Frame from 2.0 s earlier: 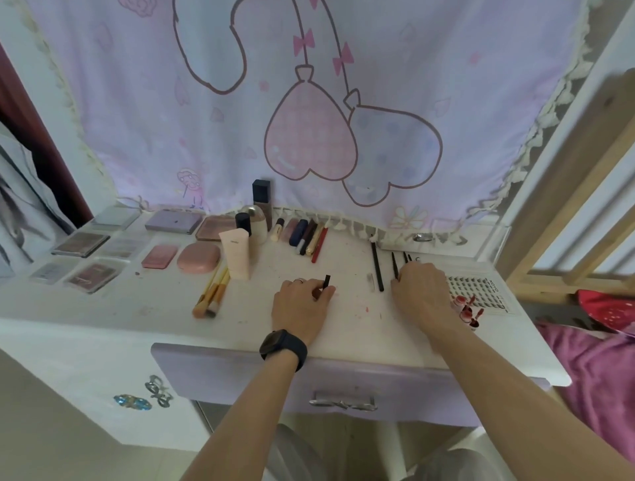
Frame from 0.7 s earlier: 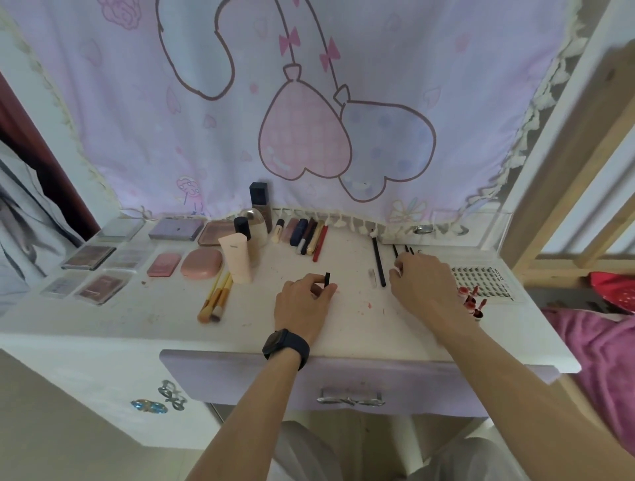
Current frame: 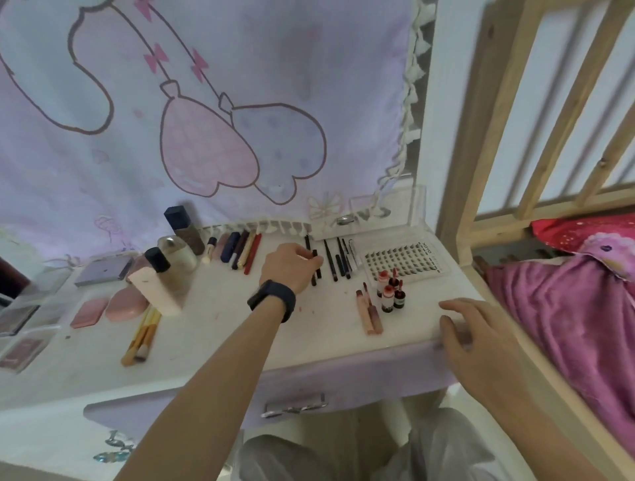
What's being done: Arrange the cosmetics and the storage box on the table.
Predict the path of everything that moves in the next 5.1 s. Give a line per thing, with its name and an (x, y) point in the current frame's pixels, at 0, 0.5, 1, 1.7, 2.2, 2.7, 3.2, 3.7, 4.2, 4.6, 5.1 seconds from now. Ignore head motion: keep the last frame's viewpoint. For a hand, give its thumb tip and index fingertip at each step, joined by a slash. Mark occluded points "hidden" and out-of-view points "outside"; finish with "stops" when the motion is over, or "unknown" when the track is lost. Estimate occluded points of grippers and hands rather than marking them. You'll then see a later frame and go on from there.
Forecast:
short black eyeliner cap: (315, 254) (337, 269) (335, 274) (338, 275) (333, 267) stops
red eyeliner pen: (252, 253) (252, 253) (252, 253) (252, 253) (252, 253) (252, 253) (256, 253) (263, 273) (284, 311) (315, 337) (320, 344)
left hand: (321, 252)/(313, 255) (341, 254)/(328, 263) (339, 259)/(326, 265) (344, 257)/(329, 266) (288, 278)/(287, 274) (246, 294)/(244, 283) (256, 273)/(250, 280) (238, 285)/(240, 289) (247, 326)/(251, 319) (275, 332)/(278, 319) (259, 294)/(272, 296)
right hand: (446, 323)/(440, 306) (452, 313)/(449, 298) (451, 313)/(448, 297) (451, 314)/(448, 298) (408, 332)/(402, 314) (287, 329)/(287, 310) (288, 328)/(291, 312) (287, 328)/(289, 312) (306, 292)/(301, 299) (336, 335)/(320, 348) (336, 357)/(343, 399)

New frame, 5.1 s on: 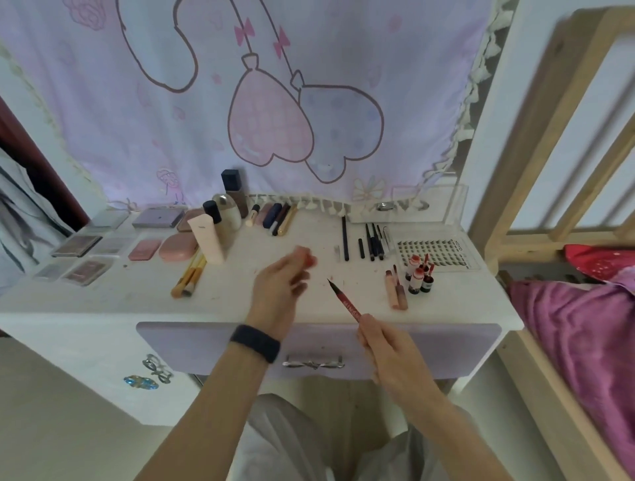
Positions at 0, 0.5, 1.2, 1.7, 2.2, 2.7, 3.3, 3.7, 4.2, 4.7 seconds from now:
red eyeliner pen: (348, 304) (389, 303) (358, 245) (356, 237) (357, 236) (359, 243) stops
red eyeliner cap: (311, 260) (305, 268) (289, 261) (291, 261) (290, 261) (284, 253) (347, 248) (354, 247) stops
left hand: (303, 250)/(313, 255) (301, 262)/(297, 260) (289, 258)/(288, 260) (289, 258)/(288, 259) (288, 257)/(287, 255) (283, 253)/(285, 249) (351, 235)/(348, 239) (360, 239)/(354, 241) (360, 241)/(358, 239) (341, 236)/(341, 234)
right hand: (365, 313)/(365, 350) (378, 326)/(367, 326) (361, 250)/(362, 251) (355, 244)/(360, 251) (363, 241)/(365, 248) (381, 297)/(375, 287) (468, 300)/(463, 296) stops

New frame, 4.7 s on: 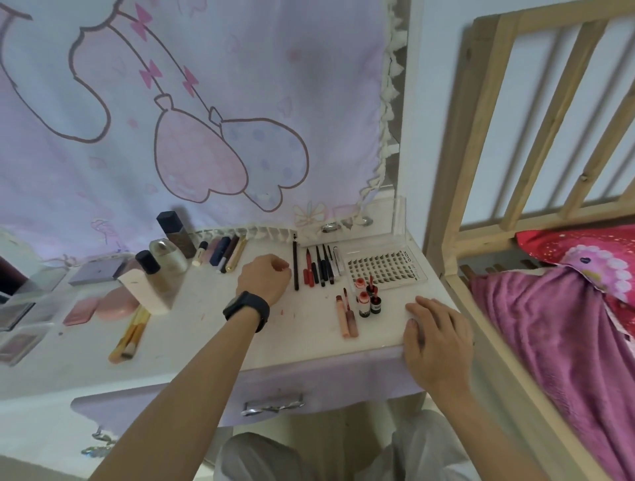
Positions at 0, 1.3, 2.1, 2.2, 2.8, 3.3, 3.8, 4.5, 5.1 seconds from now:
gold mascara tube: (236, 255) (237, 251) (244, 306) (245, 318) (277, 343) (283, 338) (280, 331) stops
left hand: (286, 267)/(287, 264) (234, 269)/(230, 267) (225, 319)/(228, 305) (232, 327)/(237, 311) (248, 325)/(249, 353) (281, 346)/(278, 332) (273, 335)/(275, 326) (274, 336)/(277, 321) (272, 335)/(277, 321)
right hand: (416, 319)/(414, 307) (267, 332)/(274, 314) (263, 306)/(275, 294) (273, 295)/(277, 310) (285, 321)/(300, 362) (295, 342)/(298, 334) (301, 336)/(293, 332) (302, 326)/(305, 329) (294, 326)/(297, 329)

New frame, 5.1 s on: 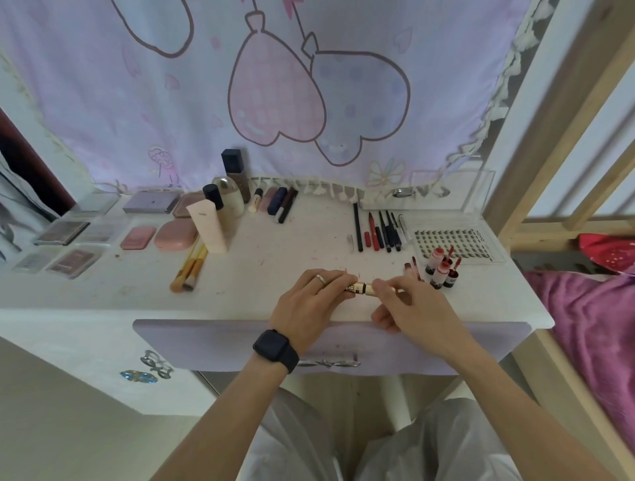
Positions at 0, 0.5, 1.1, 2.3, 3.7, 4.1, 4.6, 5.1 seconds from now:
gold mascara tube: (352, 288) (353, 287) (351, 282) (353, 284) (345, 274) (353, 264) (305, 234) (306, 232)
mascara wand with gold handle: hidden (389, 288) (404, 282) (410, 288) (439, 274) (435, 272) (414, 260) (354, 224)
left hand: (347, 288)/(350, 275) (347, 287)/(349, 275) (343, 285)/(341, 276) (345, 286)/(344, 278) (343, 281)/(346, 270) (354, 272)/(354, 259) (305, 238)/(308, 233) (314, 228)/(305, 231)
right hand: (374, 283)/(373, 287) (386, 290)/(380, 282) (402, 287)/(394, 275) (414, 286)/(407, 280) (459, 271)/(447, 272) (452, 266)/(444, 271) (420, 265)/(412, 261) (350, 217)/(348, 216)

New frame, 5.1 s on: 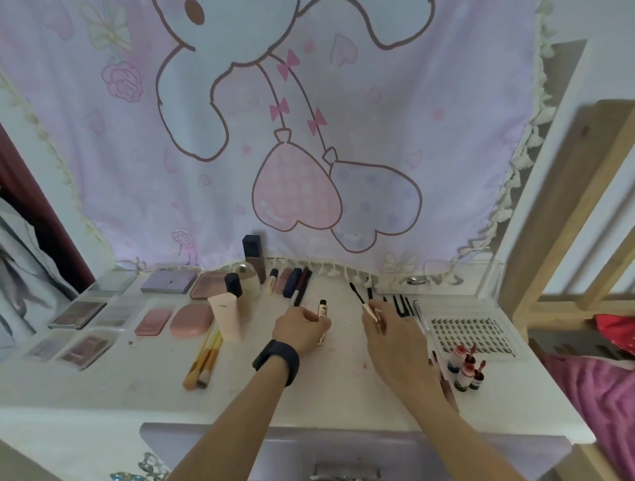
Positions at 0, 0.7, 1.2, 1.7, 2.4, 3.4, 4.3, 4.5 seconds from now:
gold mascara tube: (321, 318) (332, 321) (346, 319) (351, 320) stops
mascara wand with gold handle: (370, 311) (347, 330) (361, 326) stops
black eyebrow pencil: (301, 291) (301, 291) (301, 291) (301, 291) (301, 291) (304, 299) (383, 375) (403, 383)
left hand: (330, 317)/(321, 320) (344, 320)/(329, 328) (360, 320)/(344, 320) (365, 318)/(352, 322) (365, 315)/(351, 320) (306, 313)/(297, 301) (354, 379)/(359, 367) (366, 373)/(373, 384)
right hand: (368, 311)/(366, 308) (348, 341)/(357, 337) (362, 422)/(365, 404) (366, 429)/(364, 398) (367, 428)/(366, 397) (360, 415)/(362, 380) (411, 353)/(434, 403) (426, 360)/(460, 415)

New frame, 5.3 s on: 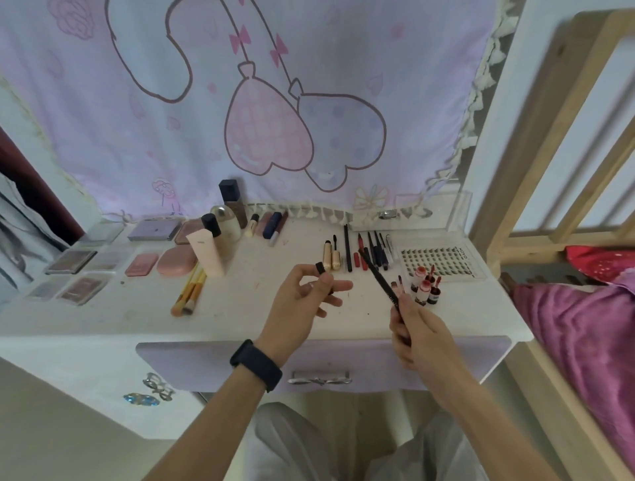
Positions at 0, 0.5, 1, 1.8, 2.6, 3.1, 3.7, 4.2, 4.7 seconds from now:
black eyebrow pencil: (382, 282) (360, 280) (296, 262) (323, 253) stops
black eyebrow pencil cap: (321, 270) (355, 286) (292, 257) (308, 241) (318, 257) stops
mauve cosmetic pen with silver cap: (279, 227) (279, 227) (279, 227) (279, 227) (279, 227) (279, 227) (280, 228) (287, 244) (293, 248)
left hand: (327, 273)/(325, 277) (368, 292)/(368, 284) (299, 262)/(293, 261) (312, 240)/(306, 246) (319, 253)/(312, 256) (311, 245)/(307, 253) (280, 242)/(276, 251) (271, 247)/(268, 253) (259, 217)/(267, 228)
right hand: (401, 291)/(392, 324) (371, 309)/(362, 317) (342, 322)/(343, 308) (333, 317)/(335, 313) (334, 317)/(335, 313) (335, 319)/(336, 315) (336, 319)/(337, 312) (335, 319)/(337, 313) (332, 283)/(334, 278)

